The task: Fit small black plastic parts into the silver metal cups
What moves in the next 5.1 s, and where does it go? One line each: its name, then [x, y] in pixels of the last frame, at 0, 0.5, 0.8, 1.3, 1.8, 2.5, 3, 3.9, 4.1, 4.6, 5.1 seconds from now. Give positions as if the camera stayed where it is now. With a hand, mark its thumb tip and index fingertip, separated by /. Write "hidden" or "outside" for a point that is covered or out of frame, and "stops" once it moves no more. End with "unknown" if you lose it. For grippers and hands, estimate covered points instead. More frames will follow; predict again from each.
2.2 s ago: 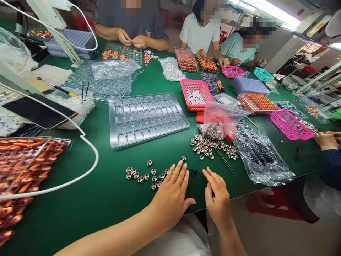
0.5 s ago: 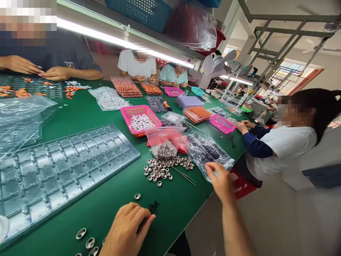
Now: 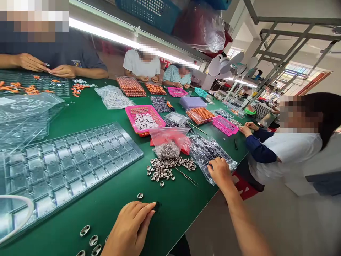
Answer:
left hand: [152, 215]/[157, 203] [153, 216]/[156, 205] [153, 216]/[156, 206] [153, 216]/[156, 205] [153, 218]/[156, 206] [153, 216]/[156, 207] [153, 218]/[157, 207] [152, 219]/[156, 208] [152, 221]/[156, 209] [153, 220]/[156, 210] [182, 201]/[184, 195]
right hand: [210, 165]/[209, 164] [210, 164]/[210, 163] [211, 162]/[211, 162] [220, 158]/[218, 158] [215, 160]/[214, 161] [217, 157]/[216, 157] [221, 160]/[220, 158] [223, 156]/[222, 158] [220, 161]/[221, 162] [223, 165]/[221, 164] [223, 163]/[220, 163]

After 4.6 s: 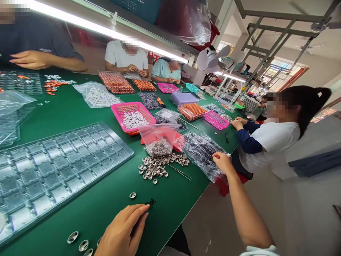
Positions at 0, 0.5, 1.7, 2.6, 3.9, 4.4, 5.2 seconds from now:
left hand: [146, 218]/[150, 207] [175, 196]/[177, 190] [206, 156]/[202, 152] [200, 154]/[199, 155] [201, 150]/[201, 152] unknown
right hand: [215, 158]/[213, 157] [215, 157]/[212, 157] [214, 159]/[210, 155] [213, 160]/[210, 156] [216, 161]/[211, 156] [236, 145]/[246, 136] [217, 160]/[215, 158]

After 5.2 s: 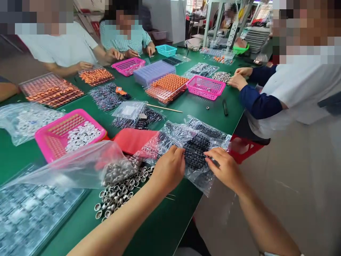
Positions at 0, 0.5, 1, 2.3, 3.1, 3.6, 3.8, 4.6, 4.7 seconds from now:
clear bag of black plastic parts: [191, 151] [191, 153] [193, 154] [182, 160] stops
left hand: [183, 155]/[185, 151] [183, 160]/[183, 152] [183, 158]/[185, 148] outside outside outside outside outside outside
right hand: [209, 158]/[204, 155] [206, 157]/[203, 158] [218, 155]/[218, 158] outside outside outside outside outside [125, 255]/outside

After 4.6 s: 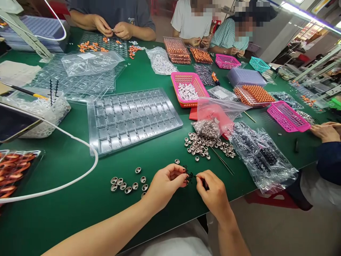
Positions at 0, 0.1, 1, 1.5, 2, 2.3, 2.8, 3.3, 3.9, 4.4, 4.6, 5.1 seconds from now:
black plastic strip of small parts: [186, 176] [187, 176] [191, 181] [192, 184] [187, 176] [188, 177] [188, 178] [190, 181] [193, 185] [187, 178] stops
left hand: [189, 175]/[186, 174] [189, 175]/[186, 174] [191, 181]/[191, 182] [195, 182]/[191, 184] [191, 175]/[187, 175] [190, 176]/[187, 177] [189, 177]/[188, 177] [190, 180]/[190, 180] [196, 184]/[191, 183] [189, 175]/[186, 175] [188, 175]/[186, 175] [189, 177]/[188, 178]
right hand: [200, 179]/[196, 181] [200, 179]/[197, 181] [195, 175]/[196, 180] [195, 177]/[194, 182] [200, 176]/[198, 179] [200, 177]/[197, 179] [200, 178]/[198, 176] [194, 178]/[194, 183] [195, 182]/[197, 187] [200, 176]/[198, 180] [199, 176]/[196, 178] [193, 181]/[193, 185]

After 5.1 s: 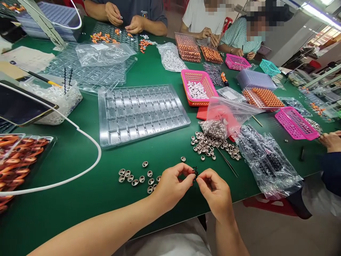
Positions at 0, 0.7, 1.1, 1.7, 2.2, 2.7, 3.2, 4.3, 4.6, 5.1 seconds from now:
black plastic strip of small parts: [195, 176] [198, 179] [193, 175] [194, 176] [199, 177] [198, 176] [198, 179] [190, 166] [192, 169] [199, 168]
left hand: [196, 175]/[194, 175] [203, 179]/[198, 179] [197, 171]/[192, 172] [196, 173]/[193, 173] [201, 182]/[199, 175] [201, 181]/[199, 183] [203, 183]/[197, 182] [194, 170]/[191, 169] [196, 172]/[193, 173] [201, 178]/[198, 177]
right hand: [199, 179]/[199, 183] [200, 180]/[200, 185] [205, 176]/[204, 181] [201, 182]/[199, 183] [202, 177]/[202, 181] [202, 176]/[201, 180] [202, 175]/[201, 182] [204, 177]/[200, 176] [198, 177]/[196, 182] [200, 174]/[200, 179]

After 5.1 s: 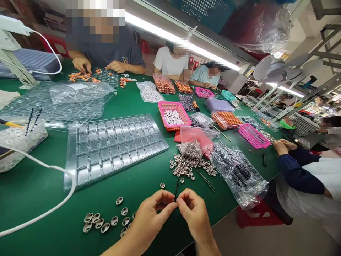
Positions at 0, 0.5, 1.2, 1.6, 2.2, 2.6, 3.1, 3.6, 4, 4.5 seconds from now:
right hand: [178, 198]/[179, 204] [179, 200]/[179, 206] [184, 202]/[182, 207] [184, 203]/[183, 205] [178, 203]/[179, 209] [177, 206]/[179, 211] [185, 201]/[184, 206] [185, 202]/[184, 207] [178, 206]/[178, 211] [179, 208]/[182, 214]

